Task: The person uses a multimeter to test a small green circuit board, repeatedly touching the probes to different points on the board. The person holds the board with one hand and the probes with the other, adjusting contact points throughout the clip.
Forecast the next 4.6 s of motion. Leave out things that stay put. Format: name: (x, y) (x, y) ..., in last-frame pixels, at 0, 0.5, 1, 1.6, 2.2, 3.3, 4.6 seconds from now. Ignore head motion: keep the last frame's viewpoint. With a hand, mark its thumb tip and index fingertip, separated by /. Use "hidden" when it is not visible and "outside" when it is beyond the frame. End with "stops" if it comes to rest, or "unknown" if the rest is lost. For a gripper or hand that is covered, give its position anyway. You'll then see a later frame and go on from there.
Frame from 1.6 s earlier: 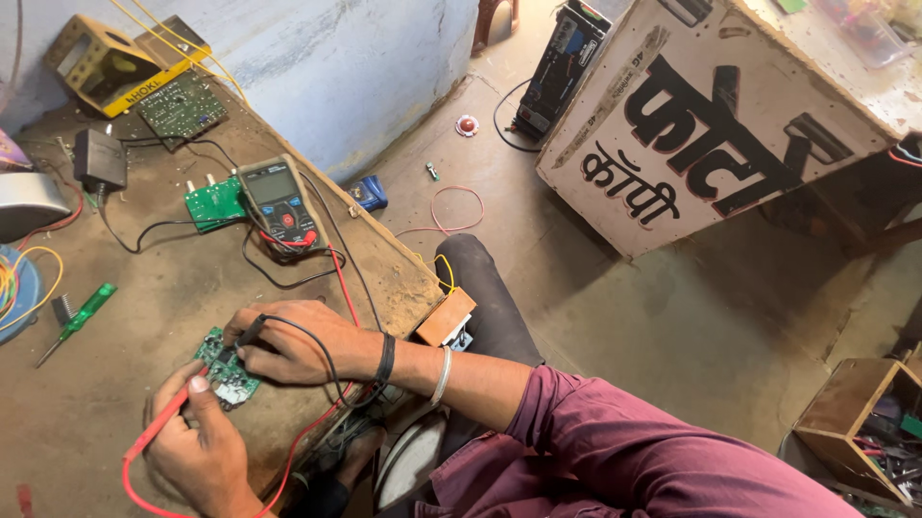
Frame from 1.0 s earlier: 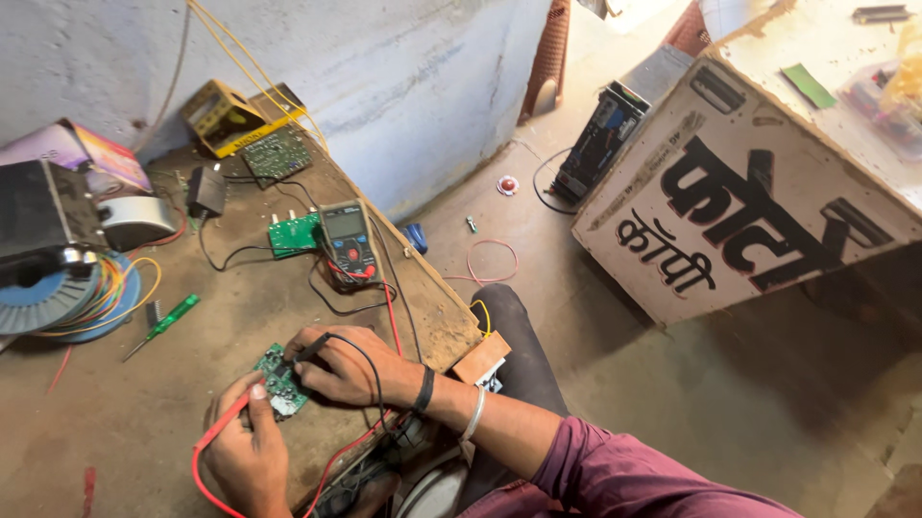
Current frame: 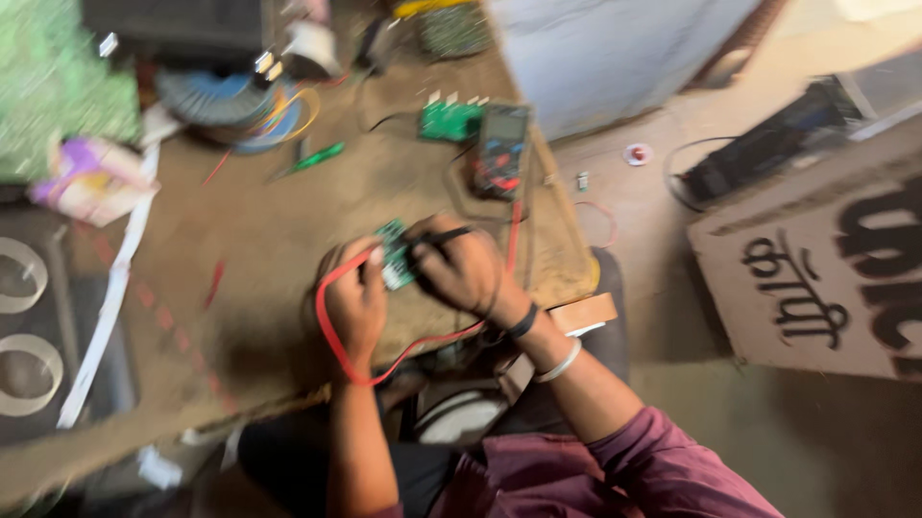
left hand: (376, 247)/(378, 239) (372, 246)/(373, 236) (373, 248)/(374, 238) (381, 250)/(382, 245) (351, 270)/(350, 260) (356, 268)/(351, 257) (363, 265)/(358, 255)

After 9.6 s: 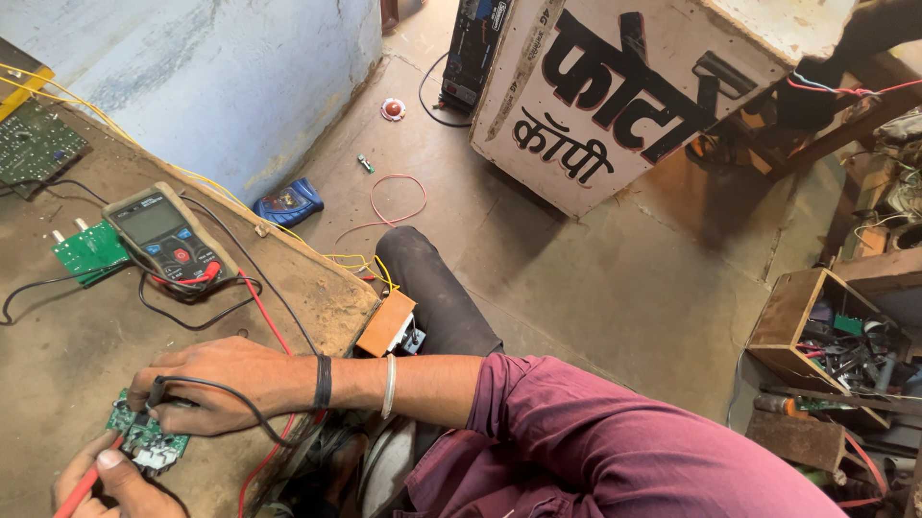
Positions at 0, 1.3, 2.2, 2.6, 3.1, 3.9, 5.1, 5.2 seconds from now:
small green circuit board: (147, 435) (141, 437) (129, 444) (131, 442) (137, 441) (138, 435) stops
red multimeter probe: (86, 482) (74, 501) (66, 511) (66, 511) (79, 500) (80, 483) stops
right hand: (165, 421)/(139, 405) (156, 428)/(137, 412) (161, 450)/(140, 431) (159, 452)/(137, 431) (168, 446)/(143, 430) (160, 448)/(143, 426) stops

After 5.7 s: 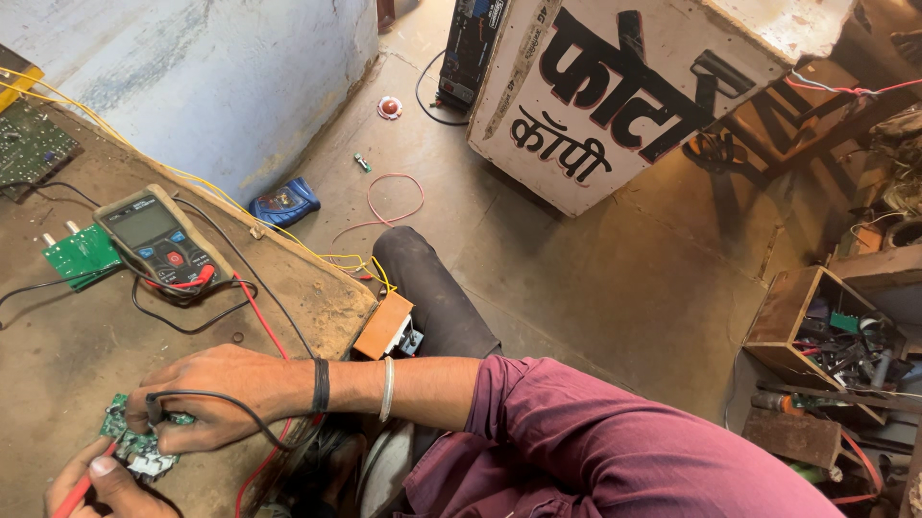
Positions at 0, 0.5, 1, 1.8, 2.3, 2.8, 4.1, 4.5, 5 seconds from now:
red multimeter probe: (81, 486) (83, 486) (81, 486) (82, 487) (80, 487) (80, 488) (82, 488) (70, 509) (66, 513)

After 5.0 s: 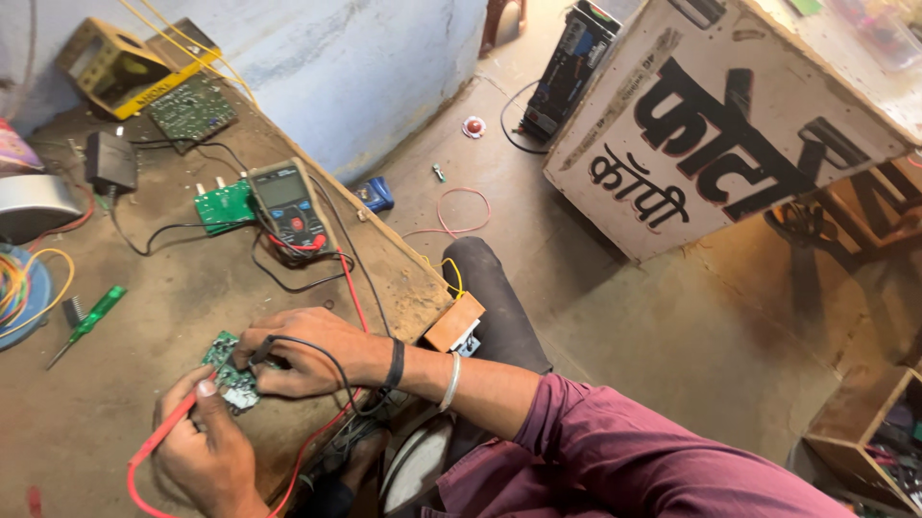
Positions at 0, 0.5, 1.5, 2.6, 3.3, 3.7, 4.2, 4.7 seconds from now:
small green circuit board: (232, 371) (227, 376) (226, 379) (220, 382) (210, 386) (203, 391) stops
red multimeter probe: (173, 417) (165, 428) (165, 424) (163, 426) (153, 424) (143, 433) stops
black multimeter probe: (262, 350) (261, 353) (262, 352) (260, 353) (267, 331) (260, 335) (254, 339) (253, 344)
left hand: (205, 384)/(209, 377) (201, 386)/(202, 375) (198, 385)/(199, 375) (196, 388)/(197, 379) (174, 400)/(177, 387) (163, 405)/(163, 393) (156, 407)/(153, 392) (158, 405)/(146, 396)
right hand: (256, 386)/(243, 363) (259, 383)/(241, 369) (256, 379)/(243, 368) (252, 381)/(239, 366) (241, 360)/(227, 352) (234, 360)/(220, 352) (223, 367)/(212, 357) (218, 368)/(205, 355)

